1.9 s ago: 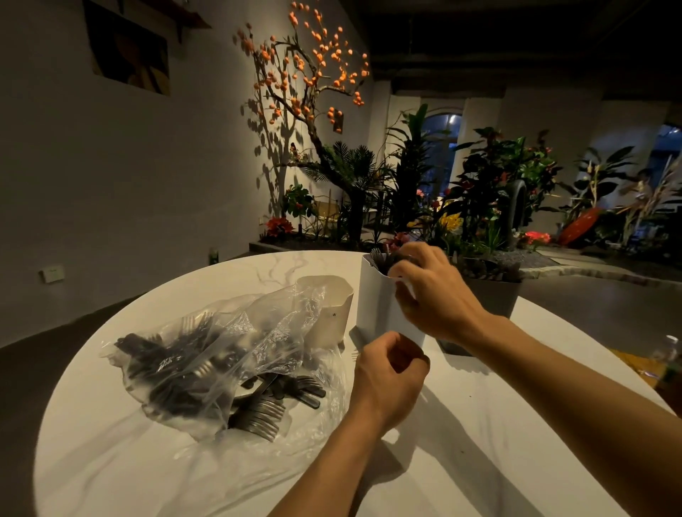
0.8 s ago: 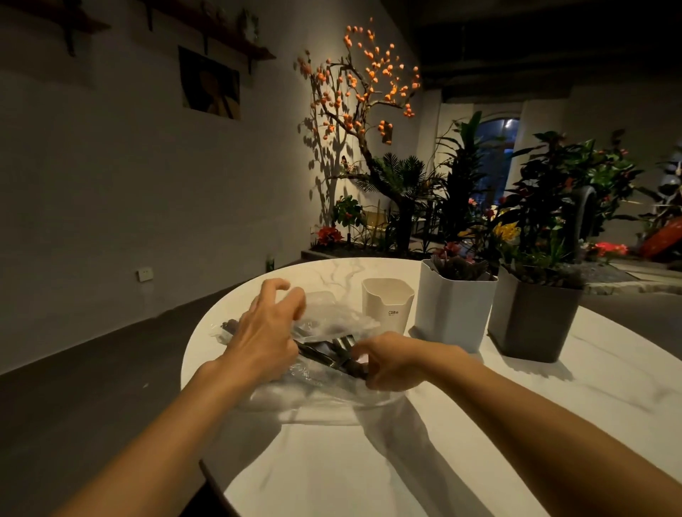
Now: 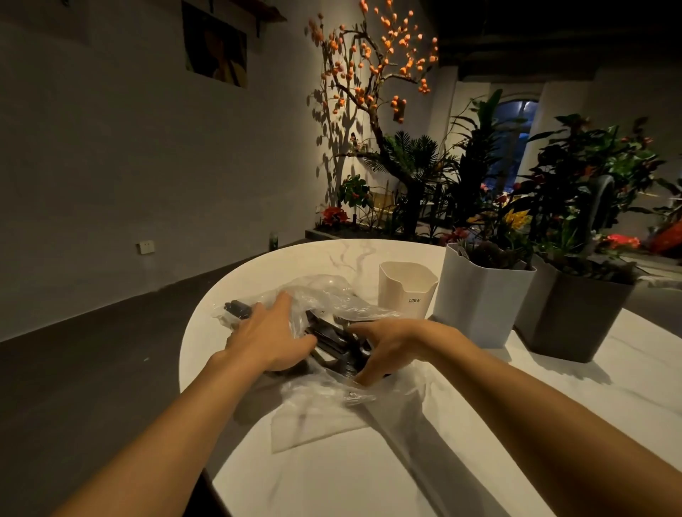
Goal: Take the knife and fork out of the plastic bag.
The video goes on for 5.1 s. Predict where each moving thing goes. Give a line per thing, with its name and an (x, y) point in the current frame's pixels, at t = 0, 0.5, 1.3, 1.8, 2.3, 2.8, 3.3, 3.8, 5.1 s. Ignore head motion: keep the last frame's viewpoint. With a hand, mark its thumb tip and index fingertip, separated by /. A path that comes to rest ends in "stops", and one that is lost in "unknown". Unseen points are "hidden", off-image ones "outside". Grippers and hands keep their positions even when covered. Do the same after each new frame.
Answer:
clear plastic bag: (318, 362) (319, 363) (331, 371) (336, 375) (340, 372) (344, 371) (365, 350) (360, 331) (336, 331)
bundle of black plastic knives and forks: (332, 343) (340, 337) (339, 344) (351, 344) (360, 342) (387, 344) (473, 388) (553, 421) outside
left hand: (316, 334)/(292, 297) (310, 331)/(294, 293) (310, 352)/(310, 292) (311, 361)/(316, 292) (314, 360)/(325, 290) (341, 344)/(335, 286) (341, 302)/(339, 294) (378, 366)/(382, 379) (404, 332)/(396, 340)
right hand: (353, 381)/(342, 341) (352, 371)/(349, 335) (323, 371)/(337, 328) (337, 356)/(343, 325) (352, 348)/(352, 335) (384, 348)/(377, 342) (455, 393)/(435, 376) (477, 401)/(462, 389) (568, 401)/(540, 383)

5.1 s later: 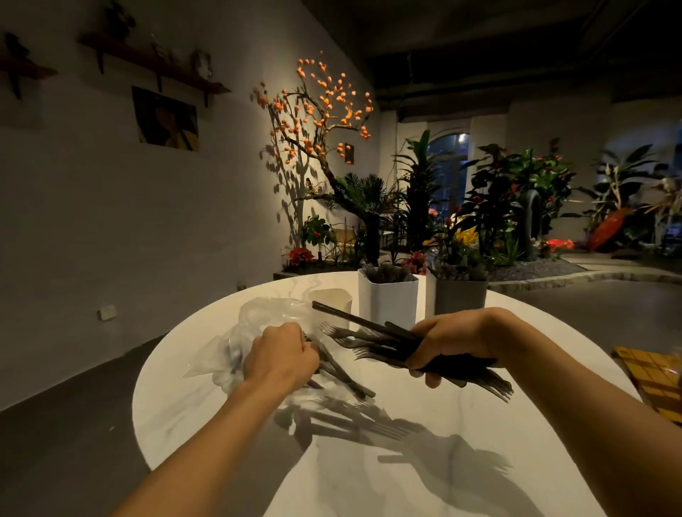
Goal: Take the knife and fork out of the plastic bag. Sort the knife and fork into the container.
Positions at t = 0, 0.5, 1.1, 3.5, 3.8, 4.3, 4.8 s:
clear plastic bag: (254, 346) (262, 360) stops
bundle of black plastic knives and forks: (418, 352) (384, 335) (361, 307) (376, 348) (375, 353) stops
left hand: (307, 339)/(303, 347) (403, 313)/(390, 320) (382, 298)/(379, 298) (383, 354)/(389, 360) (390, 353)/(392, 360) (387, 340)/(392, 351) (389, 339)/(390, 350)
right hand: (410, 366)/(400, 359) (378, 346)/(365, 330) (353, 329)/(365, 305) (380, 318)/(374, 315) (388, 317)/(386, 316) (397, 317)/(389, 318) (393, 325)/(387, 323)

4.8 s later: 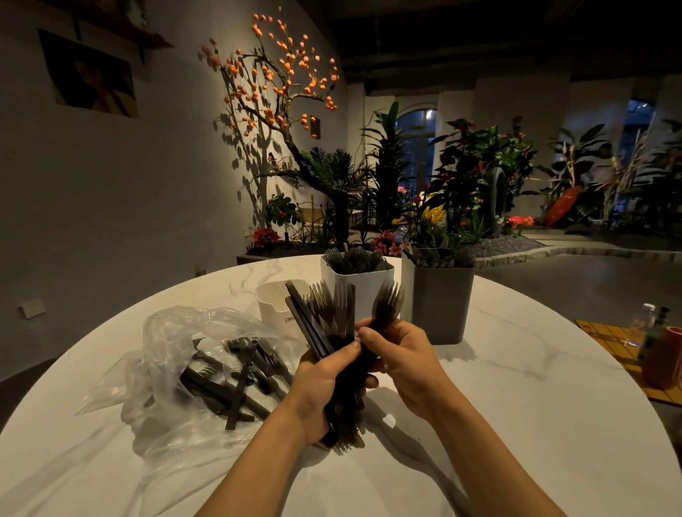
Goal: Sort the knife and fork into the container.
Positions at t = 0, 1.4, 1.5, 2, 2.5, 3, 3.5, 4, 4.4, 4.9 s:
bundle of black plastic knives and forks: (337, 365) (327, 360) (327, 360) (328, 361) (327, 362) (329, 361) (327, 370) stops
small bunch of black forks: (377, 325) (398, 258) (418, 228) (391, 244) (357, 263) hidden hidden hidden hidden hidden
small bunch of black forks: hidden hidden hidden (317, 312) (315, 314) (324, 314) (360, 283) (403, 228) (381, 249) (383, 243)
left hand: (360, 347)/(361, 357) (351, 340)/(355, 337) (350, 340)/(354, 338) (351, 339)/(356, 338) (351, 341)/(356, 340) (349, 342)/(359, 349) (351, 339)/(361, 338) (345, 338)/(352, 331) stops
right hand: (364, 330)/(356, 328) (390, 255)/(385, 260) (405, 227)/(399, 228) (375, 253)/(386, 268) (365, 253)/(370, 257) (298, 310)/(312, 303) (364, 247)/(358, 251) (413, 209)/(406, 214) (386, 233)/(382, 235) (371, 242)/(369, 240)

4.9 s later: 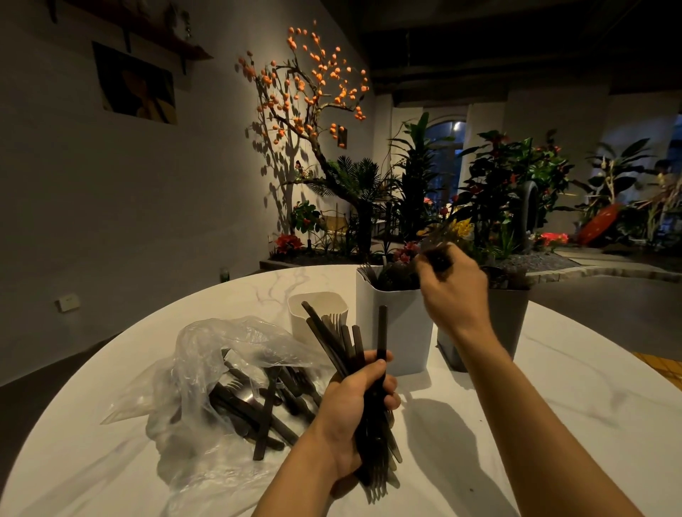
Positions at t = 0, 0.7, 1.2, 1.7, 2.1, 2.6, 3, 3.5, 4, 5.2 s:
bundle of black plastic knives and forks: (362, 397) (361, 398) (363, 398) (363, 398) (363, 397) (357, 396) (360, 400) (350, 395) stops
small bunch of black forks: (432, 259) (433, 246) (418, 270) (402, 275) hidden hidden hidden hidden hidden hidden
black plastic fork: (382, 357) (381, 358) (381, 357) (381, 357) (380, 352) (372, 353) (395, 328) (385, 326) (427, 234) hidden
black plastic fork: hidden hidden hidden hidden hidden hidden (346, 349) (328, 346) stops
left hand: (387, 364)/(396, 359) (390, 366)/(399, 360) (387, 366)/(398, 361) (388, 365)/(399, 360) (386, 362)/(396, 360) (382, 367)/(393, 353) (380, 367)/(405, 356) (372, 361)/(377, 367) (361, 351)/(382, 346) (363, 361)/(381, 350)
right hand: (417, 257)/(416, 255) (445, 233)/(445, 217) (430, 257)/(424, 257) (403, 273)/(400, 262) (374, 288)/(376, 265) (386, 273)/(389, 274) (395, 283)/(391, 291) (396, 322)/(360, 308) (421, 241)/(418, 227) (401, 276)/(399, 240)

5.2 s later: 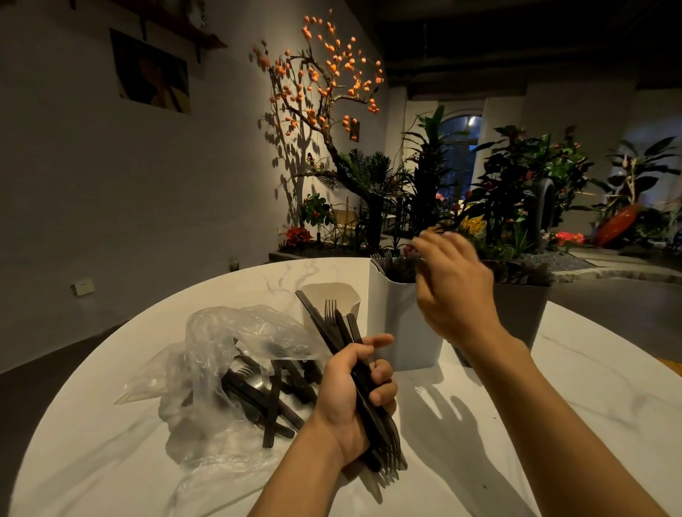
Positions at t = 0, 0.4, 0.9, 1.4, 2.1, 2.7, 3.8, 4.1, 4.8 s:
bundle of black plastic knives and forks: (360, 386) (366, 387) (373, 390) (369, 392) (370, 391) (371, 389) (375, 395) (375, 394) (369, 393)
black plastic fork: (338, 337) (350, 335) (384, 314) (439, 246) (451, 237) (418, 250) hidden hidden hidden
black plastic fork: hidden hidden hidden hidden hidden hidden hidden (379, 311) (410, 293)
black plastic knife: hidden hidden hidden hidden hidden hidden hidden (376, 306) (401, 296)
left hand: (376, 352)/(394, 342) (382, 361)/(402, 355) (400, 367)/(422, 359) (391, 364)/(416, 353) (390, 363)/(415, 354) (391, 364)/(412, 353) (396, 369)/(390, 379) (388, 330)/(413, 351) (392, 341)/(397, 338)
right hand: (417, 267)/(416, 230) (378, 275)/(380, 243) (381, 277)/(374, 277) (467, 220)/(461, 219) (459, 224)/(460, 218) (420, 254)/(416, 247) (339, 337)/(358, 349) (366, 299)/(370, 316) (398, 289)/(391, 298)

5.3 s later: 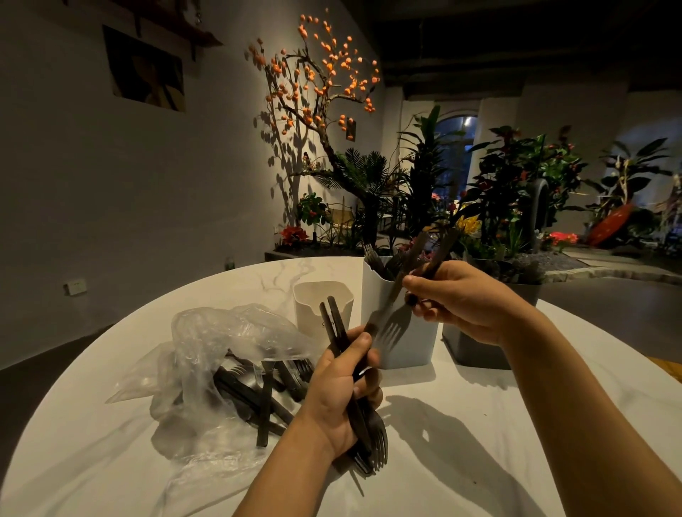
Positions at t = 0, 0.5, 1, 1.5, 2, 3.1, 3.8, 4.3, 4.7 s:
bundle of black plastic knives and forks: (353, 389) (347, 387) (348, 389) (349, 388) (347, 388) (350, 386) (349, 388) (356, 382) (354, 363)
black plastic fork: (422, 286) (422, 253) (469, 224) (425, 267) hidden hidden hidden hidden hidden
black plastic knife: (392, 298) (368, 285) (372, 287) (375, 287) (374, 287) (506, 217) hidden hidden hidden
left hand: (372, 340)/(375, 332) (362, 331)/(367, 332) (360, 331)/(366, 342) (362, 332)/(366, 344) (361, 333)/(364, 344) (358, 328)/(369, 326) (352, 327)/(370, 332) (342, 328)/(374, 328) (334, 322)/(367, 312)
right hand: (405, 283)/(399, 291) (416, 244)/(433, 212) (460, 218)/(452, 228) (412, 273)/(410, 273) (404, 302)/(395, 250) (507, 218)/(500, 212) (486, 255)/(497, 226) (403, 286)/(401, 298) (363, 379)/(359, 358)

